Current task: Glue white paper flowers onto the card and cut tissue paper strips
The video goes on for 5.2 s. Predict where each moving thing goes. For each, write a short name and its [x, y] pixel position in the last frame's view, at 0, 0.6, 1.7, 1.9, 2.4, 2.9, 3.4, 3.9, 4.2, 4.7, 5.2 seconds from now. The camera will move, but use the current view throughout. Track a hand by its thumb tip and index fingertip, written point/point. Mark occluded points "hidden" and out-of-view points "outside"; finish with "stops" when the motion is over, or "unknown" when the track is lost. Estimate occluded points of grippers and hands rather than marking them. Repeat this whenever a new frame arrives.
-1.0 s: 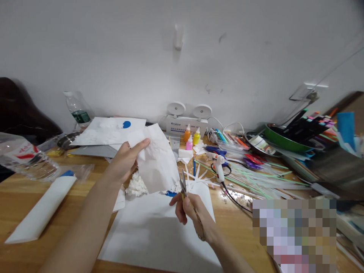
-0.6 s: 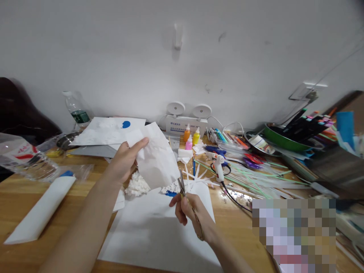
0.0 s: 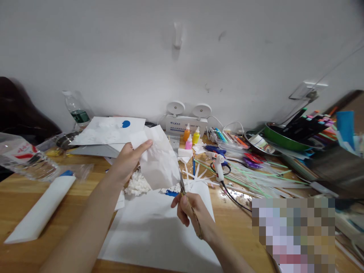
white tissue paper sheet: [158, 159] [156, 157] [164, 166] [164, 166] [162, 165] [164, 169] [168, 175] [169, 174] [167, 173] [171, 177] [173, 181]
gold-handled scissors: [184, 194] [184, 195] [186, 194] [186, 194] [185, 195] [187, 195] [188, 192] [189, 192] [187, 191] [190, 191] [191, 190]
left hand: [153, 141]/[154, 139] [150, 141]/[151, 141] [161, 148]/[160, 152] [161, 149]/[161, 152] [159, 149]/[160, 151] [165, 147]/[161, 151] [171, 156]/[164, 166] [169, 158]/[163, 165] [168, 157]/[165, 160] [174, 160]/[175, 164] [177, 164]/[176, 167]
right hand: [181, 195]/[173, 209] [180, 196]/[176, 211] [183, 195]/[177, 213] [183, 195]/[176, 213] [179, 196]/[176, 210] [183, 194]/[175, 212] [184, 194]/[184, 218] [184, 191]/[185, 212] [181, 192]/[182, 209] [186, 190]/[185, 213] [186, 189]/[187, 208]

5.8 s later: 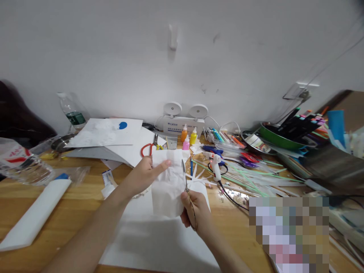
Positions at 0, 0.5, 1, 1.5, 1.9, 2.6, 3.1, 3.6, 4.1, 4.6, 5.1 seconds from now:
white tissue paper sheet: [168, 184] [171, 186] [172, 187] [171, 188] [160, 170] [150, 159] [153, 161] [152, 160] [150, 159] [156, 164] [159, 168]
gold-handled scissors: [187, 190] [189, 190] [190, 189] [189, 189] [187, 189] [179, 199] [179, 198] [178, 198] [177, 198] [179, 196] [180, 196]
left hand: [172, 163]/[168, 173] [177, 169]/[176, 173] [176, 174]/[173, 178] [177, 171]/[176, 174] [161, 156]/[157, 163] [144, 140]/[146, 140] [149, 142]/[151, 144] [147, 142]/[149, 142] [147, 141]/[149, 140] [151, 145]/[152, 147] [156, 149]/[155, 155]
right hand: [182, 190]/[183, 212] [186, 189]/[183, 209] [185, 188]/[184, 208] [183, 188]/[184, 207] [186, 189]/[175, 204] [176, 200]/[167, 213] [175, 201]/[168, 214] [173, 201]/[170, 215] [170, 201]/[172, 215] [175, 199]/[171, 215] [175, 199]/[172, 214]

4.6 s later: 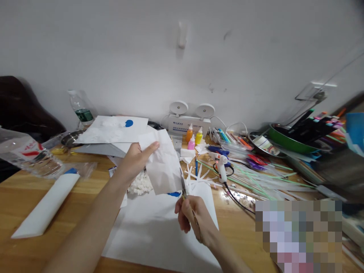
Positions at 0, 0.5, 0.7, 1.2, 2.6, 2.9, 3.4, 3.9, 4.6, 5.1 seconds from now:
white tissue paper sheet: [163, 162] [166, 166] [164, 165] [165, 165] [170, 169] [172, 173] [175, 179] [174, 178] [179, 180] [179, 180]
gold-handled scissors: [185, 196] [186, 195] [186, 196] [187, 196] [188, 193] [191, 194] [191, 191] [191, 190] [195, 190] [195, 189]
left hand: [158, 143]/[159, 145] [164, 148]/[163, 154] [163, 146]/[161, 154] [163, 146]/[161, 153] [170, 153]/[167, 158] [174, 153]/[173, 158] [179, 159]/[171, 169] [180, 157]/[175, 168] [184, 163]/[184, 168] [185, 164]/[185, 168]
right hand: [182, 198]/[176, 214] [182, 198]/[178, 213] [181, 198]/[179, 213] [182, 197]/[179, 213] [181, 194]/[181, 209] [187, 193]/[183, 215] [188, 191]/[187, 215] [184, 191]/[186, 209] [189, 189]/[187, 209] [190, 189]/[187, 209]

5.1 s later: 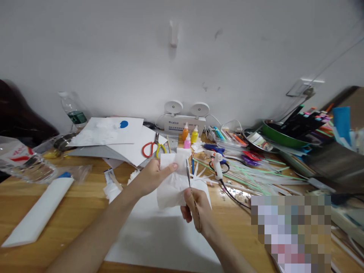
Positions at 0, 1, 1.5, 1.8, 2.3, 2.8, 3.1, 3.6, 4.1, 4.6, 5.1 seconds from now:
white tissue paper sheet: [173, 180] [172, 180] [174, 185] [173, 185] [172, 185] [153, 163] [149, 158] [150, 158] [155, 160] [153, 159] [150, 159]
gold-handled scissors: [190, 188] [188, 188] [191, 189] [191, 190] [190, 189] [184, 190] [179, 195] stops
right hand: [184, 188]/[183, 208] [182, 188]/[183, 207] [187, 188]/[186, 209] [187, 187]/[186, 206] [184, 188]/[185, 209] [182, 191]/[173, 203] [176, 199]/[170, 209] [174, 201]/[169, 210] [174, 201]/[170, 210] [173, 202]/[172, 212] [170, 203]/[172, 214]

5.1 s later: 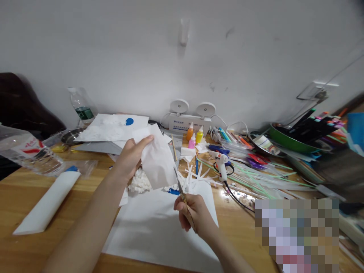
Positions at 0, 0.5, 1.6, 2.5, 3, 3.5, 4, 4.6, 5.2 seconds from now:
white tissue paper sheet: [158, 157] [165, 162] [170, 168] [168, 166] [170, 168] [173, 171] [171, 173] [173, 171] [176, 167]
gold-handled scissors: [183, 195] [186, 195] [189, 196] [189, 195] [190, 195] [191, 194] [191, 192] [190, 194] [192, 190]
left hand: [155, 137]/[155, 138] [163, 142]/[165, 143] [170, 149]/[171, 152] [166, 145]/[166, 149] [170, 147]/[167, 154] [175, 152]/[172, 162] [175, 152]/[174, 161] [180, 154]/[180, 158] [185, 173]/[182, 160]
right hand: [176, 201]/[177, 212] [183, 200]/[175, 211] [185, 200]/[174, 210] [180, 197]/[178, 208] [186, 195]/[177, 209] [186, 191]/[179, 208] [183, 196]/[184, 214] [179, 194]/[183, 212] [181, 189]/[185, 209]

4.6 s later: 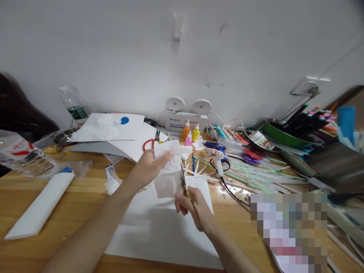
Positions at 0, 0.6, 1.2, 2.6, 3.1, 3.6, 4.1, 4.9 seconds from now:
white tissue paper sheet: [168, 169] [171, 165] [173, 171] [170, 170] [174, 174] stops
gold-handled scissors: [186, 191] [187, 187] [187, 184] [185, 185] [189, 183] stops
left hand: [174, 152]/[175, 156] [180, 170]/[177, 157] [182, 166]/[180, 159] [171, 150]/[175, 153] [175, 156]/[175, 159] [178, 157]/[182, 158] [178, 157]/[181, 160] [177, 153]/[183, 162]
right hand: [175, 192]/[179, 209] [177, 187]/[181, 206] [179, 184]/[183, 200] [182, 185]/[178, 208] [185, 185]/[182, 212] [186, 184]/[174, 203] [184, 183]/[182, 212] [182, 184]/[185, 213]

